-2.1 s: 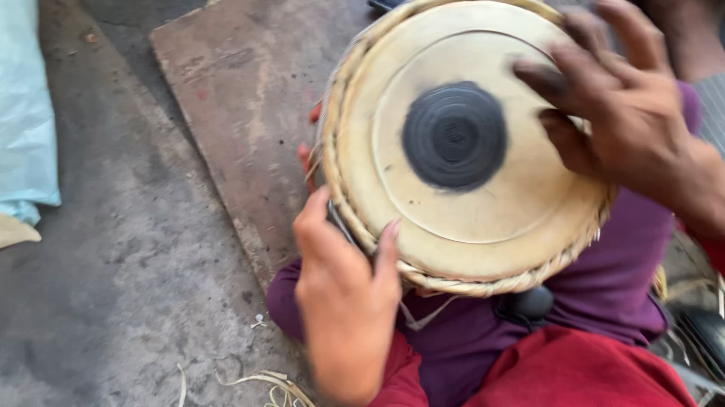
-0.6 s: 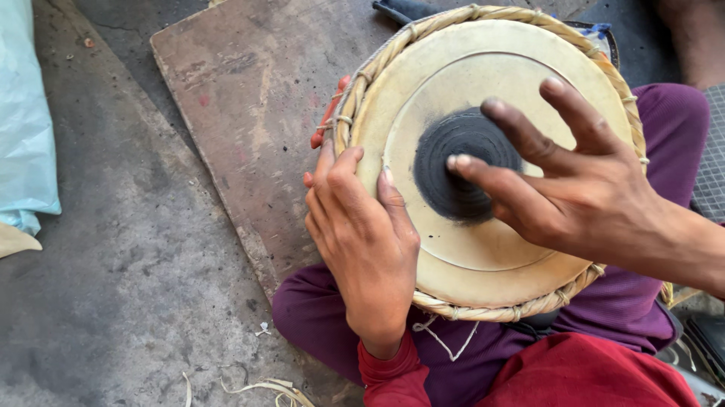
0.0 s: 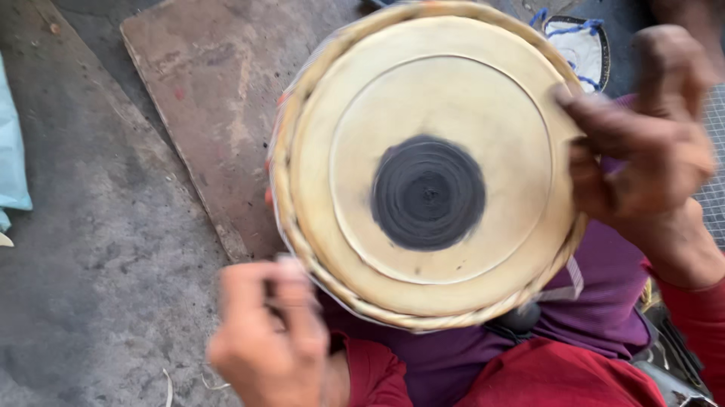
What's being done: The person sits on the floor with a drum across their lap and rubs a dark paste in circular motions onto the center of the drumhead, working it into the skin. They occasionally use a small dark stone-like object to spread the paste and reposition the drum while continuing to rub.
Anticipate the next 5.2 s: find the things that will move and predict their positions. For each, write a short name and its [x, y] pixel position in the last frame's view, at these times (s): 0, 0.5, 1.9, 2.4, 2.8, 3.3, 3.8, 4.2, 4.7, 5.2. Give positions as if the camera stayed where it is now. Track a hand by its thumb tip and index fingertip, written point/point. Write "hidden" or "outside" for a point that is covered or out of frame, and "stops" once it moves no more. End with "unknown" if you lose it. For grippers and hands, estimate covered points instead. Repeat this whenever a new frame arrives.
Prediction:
laced hand drum with black center: [431, 165] [423, 159] [419, 159] [421, 158] [422, 157] [422, 158] [423, 157] [425, 159] [413, 168] [417, 171]
left hand: [295, 250]/[282, 259] [342, 190]/[283, 160] [344, 187]/[312, 183] [344, 186]/[315, 178] [345, 185]/[312, 179] [345, 186]/[320, 178] [345, 186]/[324, 180] [342, 188]/[320, 180] [330, 220]/[306, 219] [334, 190]/[268, 158]
right hand: [566, 179]/[557, 146] [493, 221]/[455, 213] [484, 201]/[451, 181] [469, 212]/[450, 201] [487, 207]/[453, 195] [475, 203]/[446, 185] [475, 205]/[444, 201] [474, 209]/[441, 198] [527, 170]/[534, 144] [504, 185]/[464, 170]

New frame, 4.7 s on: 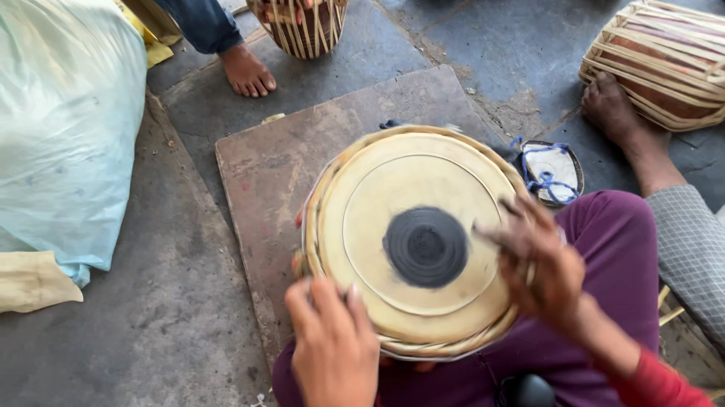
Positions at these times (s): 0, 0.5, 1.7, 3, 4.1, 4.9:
laced hand drum with black center: [419, 241] [421, 240] [416, 236] [456, 232] stops
left hand: [354, 282]/[335, 280] [360, 253]/[316, 227] [341, 273]/[326, 271] [374, 248]/[348, 214] [381, 247]/[375, 234] [380, 253]/[374, 240]
right hand: [506, 244]/[504, 222] [494, 259]/[459, 244] [544, 231]/[543, 207] [500, 264]/[459, 245] [487, 253]/[453, 235] [500, 252]/[464, 233]

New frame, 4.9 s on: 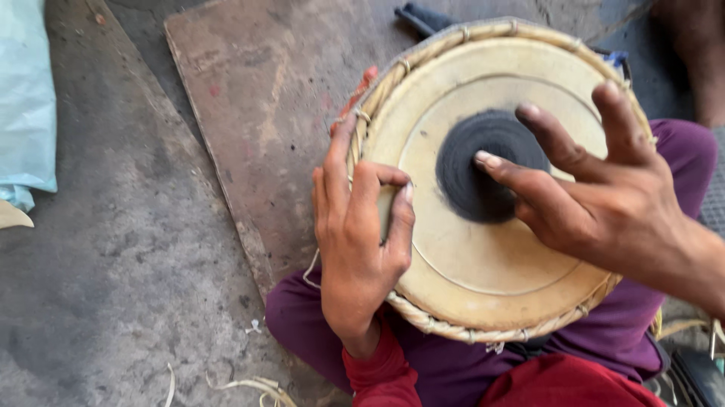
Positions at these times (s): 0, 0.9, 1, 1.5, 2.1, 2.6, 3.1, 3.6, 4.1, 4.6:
laced hand drum with black center: [501, 181] [477, 150] [486, 172] [480, 183] stops
flexible metal scraper blade: hidden hidden hidden hidden [470, 283] outside outside outside outside outside
left hand: [395, 193]/[389, 178] [323, 182]/[305, 165] [324, 182]/[308, 168] [279, 203]/[275, 208] [432, 389]/[422, 387] [599, 351]/[516, 331] [712, 396]/[605, 353] [662, 364]/[585, 341] [614, 345]/[569, 321] [626, 366]/[591, 320]
right hand: [541, 197]/[503, 172] [513, 244]/[511, 182] [506, 236]/[500, 179] [516, 250]/[537, 186] [591, 301]/[585, 193] [717, 287]/[646, 220] outside/[641, 234] [670, 327]/[696, 240] [659, 330]/[619, 254] [683, 370]/[597, 278]

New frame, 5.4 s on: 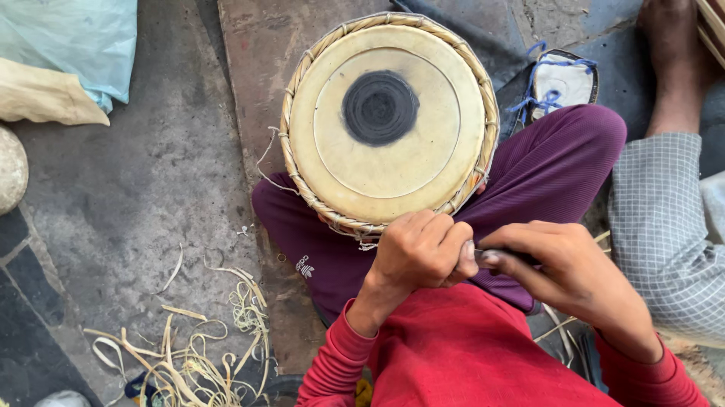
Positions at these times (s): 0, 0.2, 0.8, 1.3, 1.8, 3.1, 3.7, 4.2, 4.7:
flexible metal scraper blade: [480, 258] [503, 241] [386, 176] [396, 97] [395, 87] [400, 102] [395, 98] [476, 114] [537, 91]
left hand: [458, 238]/[440, 242] [443, 234]/[427, 240] [320, 213]/[336, 230] [353, 148]/[348, 124] [345, 132]/[353, 96] [358, 156]/[357, 122] [357, 162]/[355, 129] [415, 184]/[416, 158] [445, 200]/[446, 175]
right hand: [501, 258]/[494, 239] [543, 217]/[532, 207] [556, 65]/[546, 40] [465, 107]/[465, 99] [449, 103]/[433, 87] [461, 123]/[444, 107] [453, 118]/[435, 99] [489, 141]/[550, 85] [543, 108]/[614, 69]

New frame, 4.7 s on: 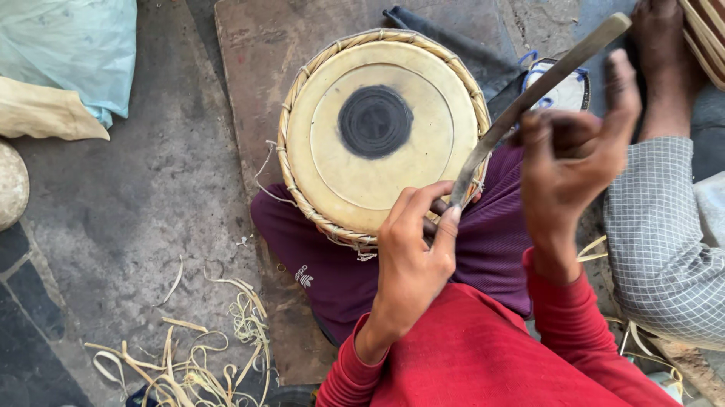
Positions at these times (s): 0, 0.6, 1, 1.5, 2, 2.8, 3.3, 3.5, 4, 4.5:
flexible metal scraper blade: [527, 102] [264, 159] [258, 163] [296, 83] [328, 15] hidden hidden hidden hidden hidden
left hand: [442, 208]/[442, 184] [294, 218]/[283, 206] [273, 208]/[264, 198] [289, 64]/[280, 41] [317, 34]/[302, 18] [315, 29]/[299, 17] [314, 30]/[295, 15] [313, 32]/[295, 18] [315, 32]/[303, 23] [313, 31]/[296, 18]
right hand: [534, 117]/[601, 79] [494, 49]/[504, 56] [472, 35]/[467, 25] [447, 110]/[433, 78] [397, 163]/[383, 126] [396, 152]/[384, 116] [396, 151]/[383, 115] [394, 155]/[379, 120] [393, 151]/[378, 118] [396, 149]/[385, 111]

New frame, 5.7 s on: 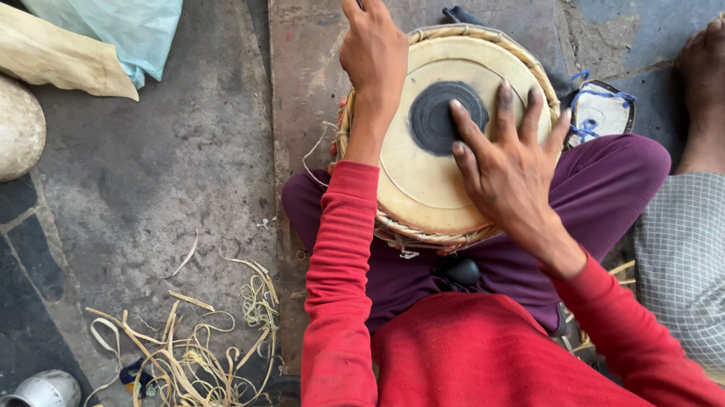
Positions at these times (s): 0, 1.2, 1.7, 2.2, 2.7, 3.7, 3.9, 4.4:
laced hand drum with black center: [449, 136] [449, 136] [447, 137] [423, 121] [413, 121] [405, 118] [400, 117] [405, 122]
left hand: [380, 18]/[365, 4] [364, 34]/[357, 19] [333, 113]/[334, 105] [390, 51]/outside [490, 116]/[491, 45] [425, 33]/outside [483, 110]/[496, 30] [413, 51]/outside
right hand: [456, 148]/[451, 110] [461, 155]/[458, 115] [518, 196]/[577, 142] [516, 166]/[543, 112] [504, 160]/[530, 100] [500, 122]/[507, 79] [500, 127]/[508, 84] [498, 131]/[530, 85]

